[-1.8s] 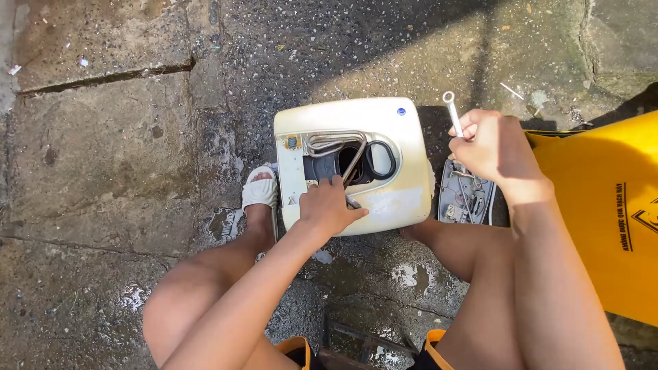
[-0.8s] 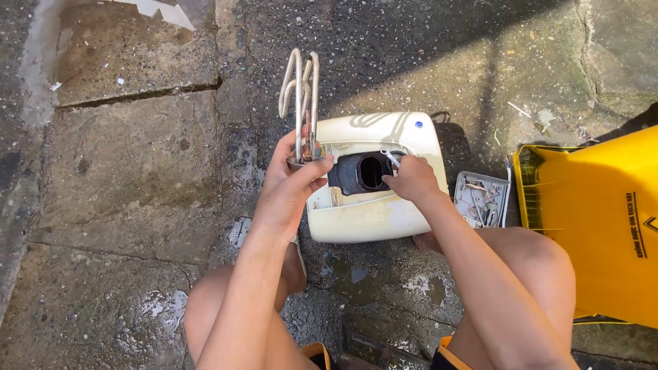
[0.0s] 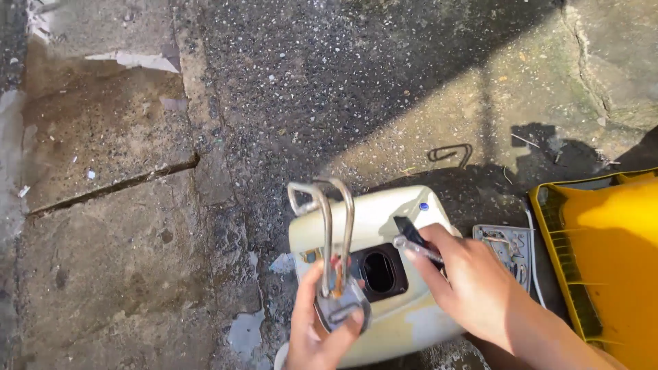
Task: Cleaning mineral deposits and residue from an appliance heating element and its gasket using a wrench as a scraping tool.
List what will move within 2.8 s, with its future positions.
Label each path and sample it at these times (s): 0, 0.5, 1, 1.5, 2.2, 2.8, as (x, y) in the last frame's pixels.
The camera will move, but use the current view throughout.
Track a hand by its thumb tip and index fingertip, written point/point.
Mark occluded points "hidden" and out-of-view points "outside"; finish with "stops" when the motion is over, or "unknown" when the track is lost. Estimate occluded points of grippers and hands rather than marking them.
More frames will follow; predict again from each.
bent metal heating element: (333, 242) (354, 244) (364, 165) (463, 74) (479, 17) outside
black rubber gasket: (413, 236) (433, 207) (485, 178) (554, 54) outside outside
small silver wrench: (422, 251) (442, 206) (495, 184) (566, 55) outside outside
left hand: (355, 316)/(334, 258) (364, 278)/(356, 256) (377, 188)/(365, 173) (471, 88)/(457, 80) (491, 37)/(475, 35) outside
right hand: (418, 257)/(421, 243) (431, 216)/(430, 221) (482, 190)/(476, 189) (563, 59)/(555, 63) (562, 2)/(559, 3) outside

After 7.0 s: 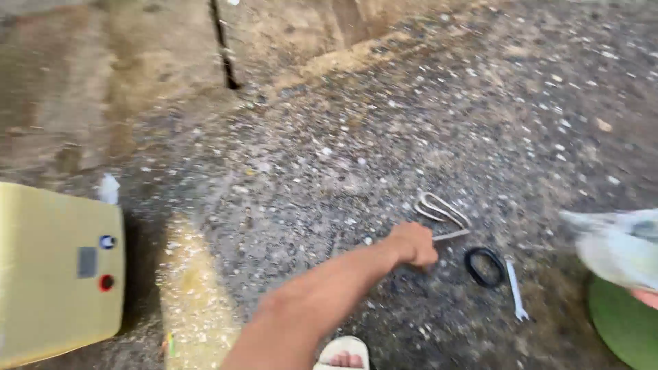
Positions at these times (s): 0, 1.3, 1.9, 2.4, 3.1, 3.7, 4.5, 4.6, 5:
bent metal heating element: (444, 221) (485, 221) (452, 236) (463, 220) (481, 254) (471, 265) (455, 279) (455, 278) (454, 288)
white plastic cup: (620, 247) (525, 270) (545, 267) (541, 260) (545, 271) (534, 272) (516, 259) (525, 259) (522, 253)
left hand: (432, 256)/(421, 248) (475, 261)/(471, 249) (491, 241)/(451, 244) (486, 250)/(483, 250) (446, 286)/(451, 286) (419, 277)/(429, 278) (437, 278)/(435, 271) (440, 269)/(444, 253) (457, 280)/(462, 262)
right hand: outside/(624, 235) (532, 276)/(570, 264) (554, 272)/(589, 268) (564, 262)/(578, 267) (556, 273)/(583, 272) (547, 273)/(570, 271) (529, 261)/(550, 260) (539, 263)/(559, 260) (519, 267)/(563, 243)

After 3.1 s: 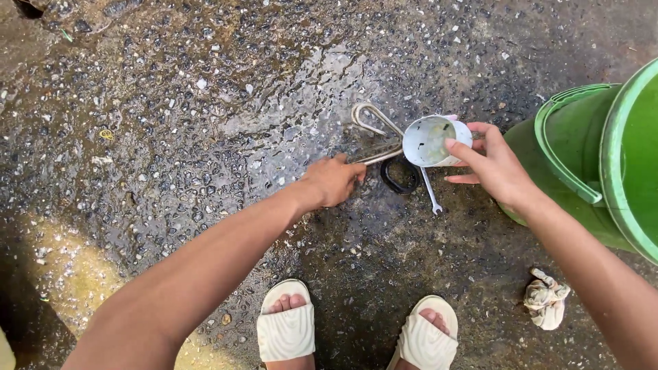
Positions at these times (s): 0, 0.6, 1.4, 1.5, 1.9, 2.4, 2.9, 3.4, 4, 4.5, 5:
bent metal heating element: (375, 142) (370, 156) (356, 177) (356, 176) (356, 188) (356, 188) (356, 188) (356, 188) (343, 178) (305, 147) (299, 144)
black rubber gasket: (400, 175) (400, 175) (400, 175) (400, 175) (400, 175) (400, 175) (400, 175) (400, 175) (400, 175) (373, 182) (323, 181)
white plastic cup: (436, 141) (427, 145) (408, 138) (417, 135) (413, 130) (436, 124) (445, 105) (389, 152) (429, 132) stops
left hand: (353, 184)/(359, 181) (328, 182)/(337, 180) (345, 178)/(342, 171) (346, 168)/(346, 150) (363, 174)/(366, 153) (347, 155)/(364, 149) (345, 171)/(365, 146) (330, 183)/(358, 161) (299, 193)/(310, 189) (311, 172)/(308, 158) (326, 181)/(322, 163)
right hand: (446, 140)/(469, 130) (437, 142)/(459, 132) (419, 136)/(440, 127) (429, 135)/(448, 124) (411, 146)/(449, 106) (439, 147)/(474, 100) (449, 136)/(487, 82) (386, 189)/(413, 127) (431, 164)/(457, 130) (381, 205)/(380, 195) (393, 199)/(394, 181)

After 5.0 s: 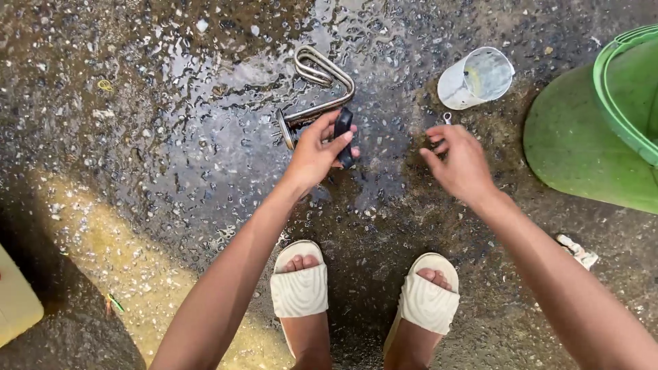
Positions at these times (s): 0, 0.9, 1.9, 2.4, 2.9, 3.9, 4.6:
black rubber gasket: (344, 137) (377, 124) (389, 121) (386, 128) (389, 128) (384, 123) (377, 120)
small silver wrench: (447, 121) (391, 142) (400, 139) (387, 152) (410, 134) (443, 155) (389, 122)
left hand: (348, 135)/(343, 113) (375, 151)/(373, 115) (374, 147)/(381, 116) (375, 151)/(379, 121) (373, 151)/(376, 117) (373, 137)/(370, 114) (368, 130)/(370, 112)
right hand: (423, 156)/(425, 135) (415, 156)/(401, 146) (416, 163)/(400, 146) (419, 161)/(405, 150) (422, 157)/(406, 145) (449, 146)/(447, 140) (403, 142)/(387, 130)

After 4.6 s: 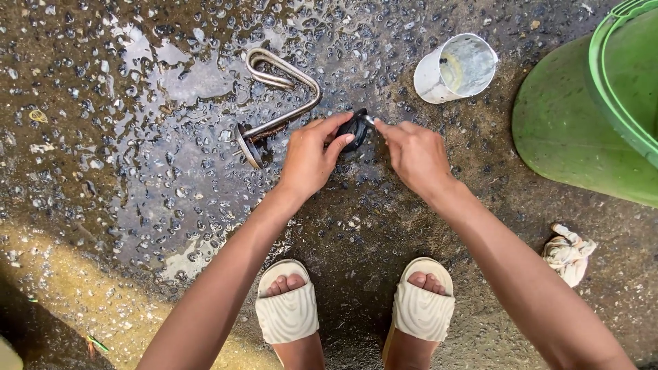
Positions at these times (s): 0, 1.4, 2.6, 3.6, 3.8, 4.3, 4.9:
black rubber gasket: (353, 131) (338, 134) (356, 125) (360, 120) (360, 118) stops
small silver wrench: (372, 122) hidden (358, 144) (365, 136) (373, 125) stops
right hand: (389, 144)/(370, 131) (588, 138)/(565, 108) (389, 148)/(368, 136) (393, 143)/(373, 140) (393, 136)/(377, 135) stops

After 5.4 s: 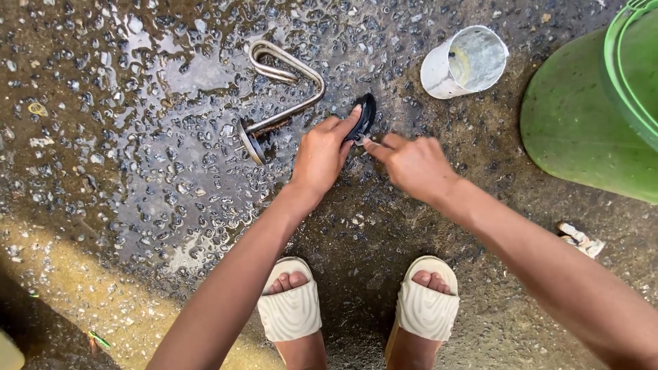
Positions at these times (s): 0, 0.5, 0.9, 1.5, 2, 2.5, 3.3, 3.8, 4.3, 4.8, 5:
black rubber gasket: (362, 116) (363, 114) (365, 117) (367, 118) (362, 119) (353, 134) (365, 123) stops
small silver wrench: (362, 142) (376, 121) (372, 130) (365, 141) (376, 121) (358, 146) (367, 137) (379, 117) (378, 121) (368, 133) (370, 134)
left hand: (349, 141)/(361, 111) (348, 139)/(361, 108) (349, 140)/(365, 112) (357, 125)/(357, 120) (346, 125)/(374, 106) (342, 149)/(345, 119) (349, 141)/(347, 127) (349, 139)/(342, 120) stops
right hand: (394, 133)/(376, 130) (395, 130)/(379, 132) (401, 128)/(382, 131) (400, 124)/(380, 126) (403, 135)/(383, 131) (380, 159)/(365, 155) (393, 133)/(379, 136) (398, 129)/(381, 130) (393, 134)/(379, 136) stops

